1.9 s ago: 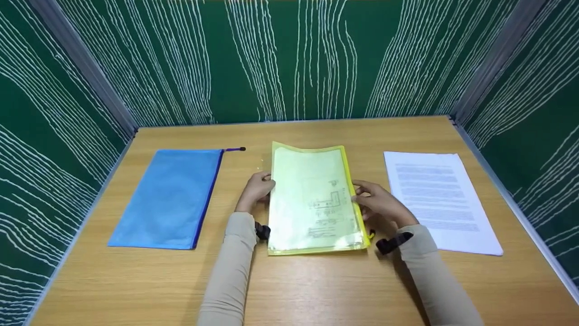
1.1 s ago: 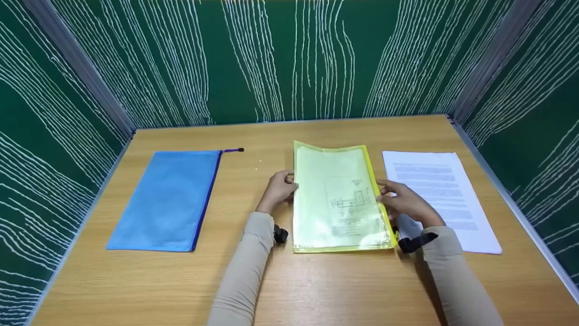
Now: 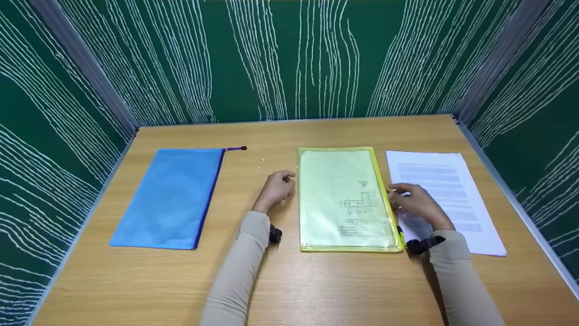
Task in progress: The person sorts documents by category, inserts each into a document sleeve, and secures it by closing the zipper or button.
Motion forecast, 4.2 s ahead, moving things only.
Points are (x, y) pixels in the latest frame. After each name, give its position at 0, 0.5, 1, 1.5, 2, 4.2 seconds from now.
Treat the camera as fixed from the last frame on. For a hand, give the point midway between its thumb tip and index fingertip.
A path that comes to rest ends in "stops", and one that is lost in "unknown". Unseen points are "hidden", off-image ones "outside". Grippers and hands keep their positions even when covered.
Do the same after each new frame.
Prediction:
blue zipper sleeve: (173, 197) (173, 197) (173, 197) (173, 197) (171, 196) (201, 199)
left hand: (307, 177) (275, 169) (244, 169) (226, 176) (223, 181) (246, 181)
right hand: (398, 188) (429, 174) (458, 176) (469, 186) (475, 191) unknown

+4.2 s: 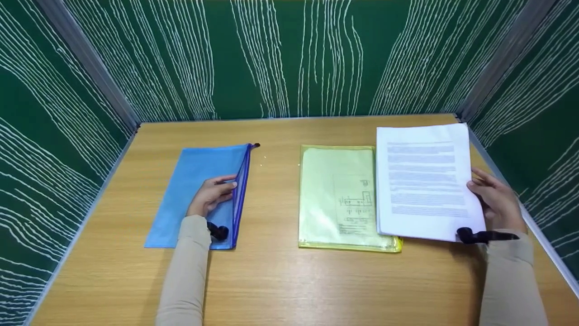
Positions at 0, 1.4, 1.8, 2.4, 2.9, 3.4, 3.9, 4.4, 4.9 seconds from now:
blue zipper sleeve: (203, 196) (242, 194) (249, 195) stops
stack of printed white papers: hidden (347, 184) (338, 186) (333, 186) (329, 190) (330, 192) (329, 188) (324, 190) (318, 191)
left hand: (248, 178) (285, 174) (292, 175) (295, 176) (295, 177) stops

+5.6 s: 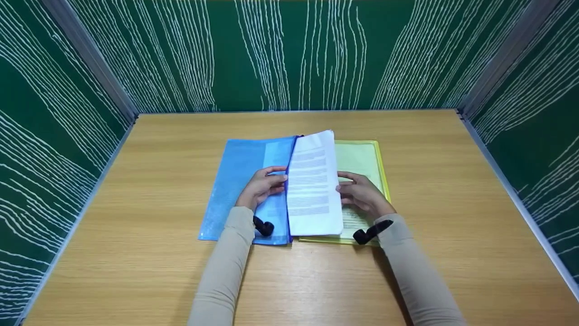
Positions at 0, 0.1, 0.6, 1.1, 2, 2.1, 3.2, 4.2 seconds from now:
stack of printed white papers: (311, 185) (310, 185) (306, 185) (304, 185) (298, 186) stops
right hand: (346, 179) (345, 179) (336, 178) (332, 178) (317, 180) (316, 180) (307, 184) (306, 186)

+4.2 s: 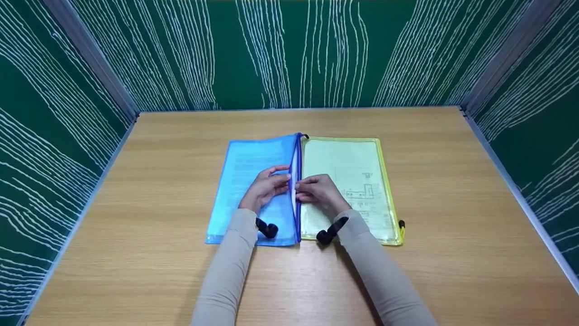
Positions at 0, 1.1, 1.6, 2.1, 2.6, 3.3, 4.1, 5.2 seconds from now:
left hand: (302, 170) (306, 170) (300, 158) (299, 149) (299, 155) unknown
right hand: (307, 185) (327, 173) (333, 167) (331, 155) (326, 144) (314, 139) (313, 141) (317, 146)

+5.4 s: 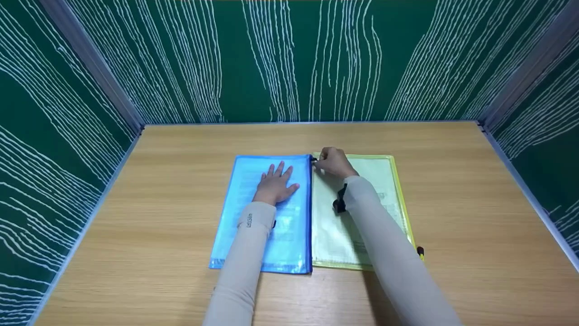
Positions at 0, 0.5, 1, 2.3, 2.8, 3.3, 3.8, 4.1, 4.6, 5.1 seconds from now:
right hand: (330, 162) (326, 160) (323, 161) (336, 165) (335, 169) (332, 172) (327, 174) (329, 176) (335, 177) (337, 181)

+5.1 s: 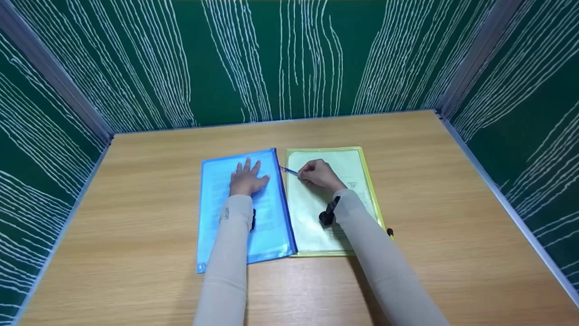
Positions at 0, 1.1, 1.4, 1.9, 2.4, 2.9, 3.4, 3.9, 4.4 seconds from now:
right hand: (310, 174) (310, 183) (310, 185) (313, 191) (316, 197) (319, 203) (323, 211) (329, 218) (339, 230)

